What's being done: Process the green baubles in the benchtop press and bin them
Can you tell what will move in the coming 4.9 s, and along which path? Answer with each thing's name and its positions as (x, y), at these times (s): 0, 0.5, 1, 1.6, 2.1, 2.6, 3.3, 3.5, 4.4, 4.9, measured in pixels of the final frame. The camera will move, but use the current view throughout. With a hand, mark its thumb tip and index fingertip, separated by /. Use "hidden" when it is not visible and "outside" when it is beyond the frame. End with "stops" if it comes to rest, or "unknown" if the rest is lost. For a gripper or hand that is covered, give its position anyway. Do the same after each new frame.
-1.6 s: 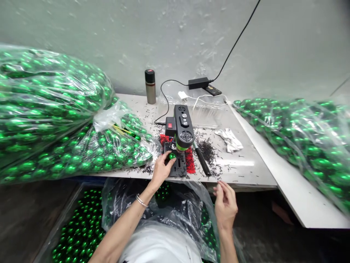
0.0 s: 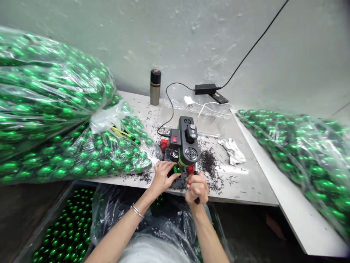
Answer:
shiny green bauble: hidden hidden hidden (151, 149) (174, 165) (176, 168) (177, 168) (172, 179) hidden hidden
shiny green bauble: hidden hidden hidden hidden hidden hidden hidden hidden (153, 150) (173, 165)
black-handled press lever: (196, 191) (205, 193) (208, 191) (207, 191) (207, 192) (200, 193) (201, 193) (214, 188) (207, 191) (213, 189)
left hand: (178, 172)/(177, 164) (178, 173)/(177, 164) (148, 147)/(151, 145) (156, 148)/(154, 143) (174, 167)/(173, 160) (177, 171)/(177, 165) (178, 171)/(177, 164) (175, 185)/(174, 172) (152, 149)/(155, 143) (174, 168)/(173, 159)
right hand: (194, 189)/(188, 189) (201, 181)/(194, 188) (204, 176)/(196, 188) (202, 177)/(195, 188) (202, 177)/(196, 188) (198, 183)/(191, 191) (200, 182)/(193, 189) (206, 172)/(199, 184) (204, 176)/(196, 187) (207, 172)/(199, 183)

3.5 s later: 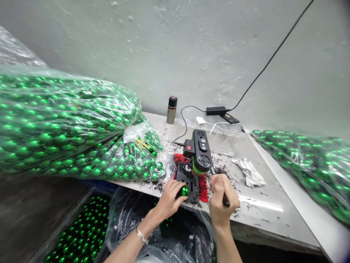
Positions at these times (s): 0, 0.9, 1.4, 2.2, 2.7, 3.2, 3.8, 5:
shiny green bauble: hidden (168, 161) (185, 178) (188, 181) (189, 180) (176, 203) hidden hidden
shiny green bauble: hidden hidden hidden hidden hidden hidden (165, 159) (187, 181)
black-handled press lever: (224, 195) (218, 198) (223, 195) (208, 202) (208, 203) (219, 196) stops
left hand: (188, 198)/(186, 184) (168, 159)/(170, 155) (187, 181)/(185, 172) (191, 185)/(190, 178) (191, 185)/(190, 177) (173, 179)/(172, 168) (167, 162)/(168, 157) (190, 184)/(189, 176)
right hand: (216, 180)/(210, 191) (214, 184)/(207, 194) (216, 179)/(210, 189) (207, 197)/(200, 200) (207, 194)/(201, 200) (216, 181)/(211, 196) (214, 183)/(207, 195) (213, 185)/(207, 196)

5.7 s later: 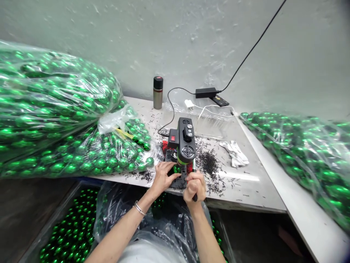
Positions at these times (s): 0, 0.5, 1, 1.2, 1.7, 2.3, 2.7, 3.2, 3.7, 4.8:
shiny green bauble: (177, 169) (177, 169) (169, 176) (161, 185) hidden hidden hidden hidden hidden hidden
shiny green bauble: (150, 161) (150, 161) (150, 161) (150, 161) (150, 161) (147, 165) (161, 167) (173, 167) (177, 168) (167, 182)
black-handled press lever: (195, 190) (190, 189) (206, 185) (204, 187) (202, 187) (200, 188) (200, 188) (200, 188) (198, 189) (203, 187)
left hand: (180, 172)/(177, 165) (179, 172)/(177, 164) (171, 178)/(170, 169) (163, 189)/(162, 178) (149, 155)/(151, 153) (155, 166)/(151, 165) (160, 164)/(164, 158) (175, 170)/(174, 162) (178, 172)/(178, 164) (160, 169)/(159, 159)
right hand: (193, 184)/(187, 188) (189, 184)/(184, 188) (202, 170)/(196, 184) (199, 172)/(193, 183) (199, 173)/(192, 185) (198, 175)/(190, 184) (197, 175)/(190, 185) (197, 176)/(190, 185) (195, 179)/(189, 187) (201, 170)/(193, 181)

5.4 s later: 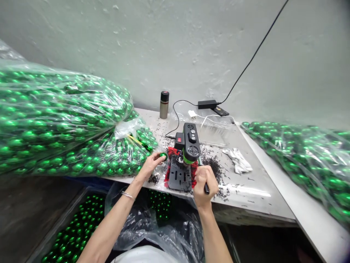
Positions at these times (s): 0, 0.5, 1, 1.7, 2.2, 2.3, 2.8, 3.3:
shiny green bauble: (163, 156) (179, 169) (182, 172) (181, 173) (178, 195) hidden hidden hidden
black-handled press lever: (205, 183) (211, 177) (205, 186) (197, 190) (206, 185) (206, 186) stops
left hand: (166, 156)/(166, 153) (181, 172)/(179, 166) (183, 175)/(181, 168) (184, 175)/(182, 168) (157, 160)/(158, 155) (153, 151)/(153, 149) (175, 186)/(175, 178) (189, 201)/(184, 208)
right hand: (202, 171)/(196, 182) (206, 161)/(202, 175) (202, 173)/(196, 183) (197, 181)/(192, 188) (201, 172)/(196, 180) (201, 172)/(196, 183) (200, 173)/(196, 184) (199, 175)/(194, 184)

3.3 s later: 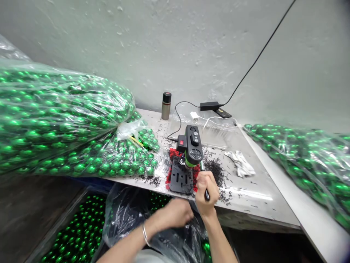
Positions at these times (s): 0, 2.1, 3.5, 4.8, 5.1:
shiny green bauble: hidden (165, 185) (183, 175) (184, 176) (180, 185)
black-handled press lever: (206, 189) (215, 183) (214, 184) (201, 193) (215, 182)
plastic-lined bin of baubles: (160, 225) (167, 242) (162, 227) stops
left hand: (190, 205)/(185, 212) (163, 181)/(167, 182) (185, 178)/(183, 171) (186, 179)/(184, 170) (183, 191)/(179, 177)
right hand: (202, 179)/(197, 188) (232, 260)/(237, 260) (206, 181)/(210, 169) (199, 184)/(194, 191) (208, 169)/(204, 182)

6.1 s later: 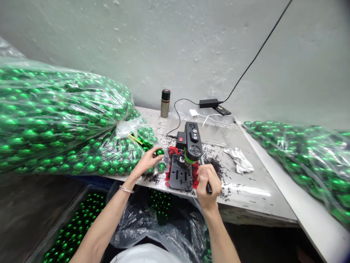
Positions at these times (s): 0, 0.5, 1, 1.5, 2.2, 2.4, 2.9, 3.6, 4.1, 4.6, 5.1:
shiny green bauble: (160, 153) (170, 168) (172, 168) (176, 167) (183, 172) (184, 172) (184, 172) (184, 173) (184, 173) (183, 174) hidden
black-handled press lever: (207, 183) (208, 184) (209, 183) (212, 178) (211, 183) (208, 186) (201, 191) (201, 192) (200, 192) (212, 184) (208, 186)
left hand: (165, 157)/(164, 150) (168, 162)/(173, 165) (171, 162)/(172, 166) (180, 166)/(178, 163) (184, 175)/(184, 167) (186, 175)/(184, 167) (186, 176)/(184, 168) (186, 176)/(184, 168) (185, 176)/(184, 168) (185, 180)/(184, 170) (164, 166)/(169, 162)
right hand: (203, 172)/(199, 183) (204, 172)/(199, 183) (205, 170)/(201, 182) (207, 163)/(203, 177) (206, 167)/(201, 178) (204, 173)/(198, 182) (199, 182)/(193, 187) (199, 183)/(193, 188) (198, 184)/(192, 188) (205, 172)/(200, 183) (203, 173)/(199, 184)

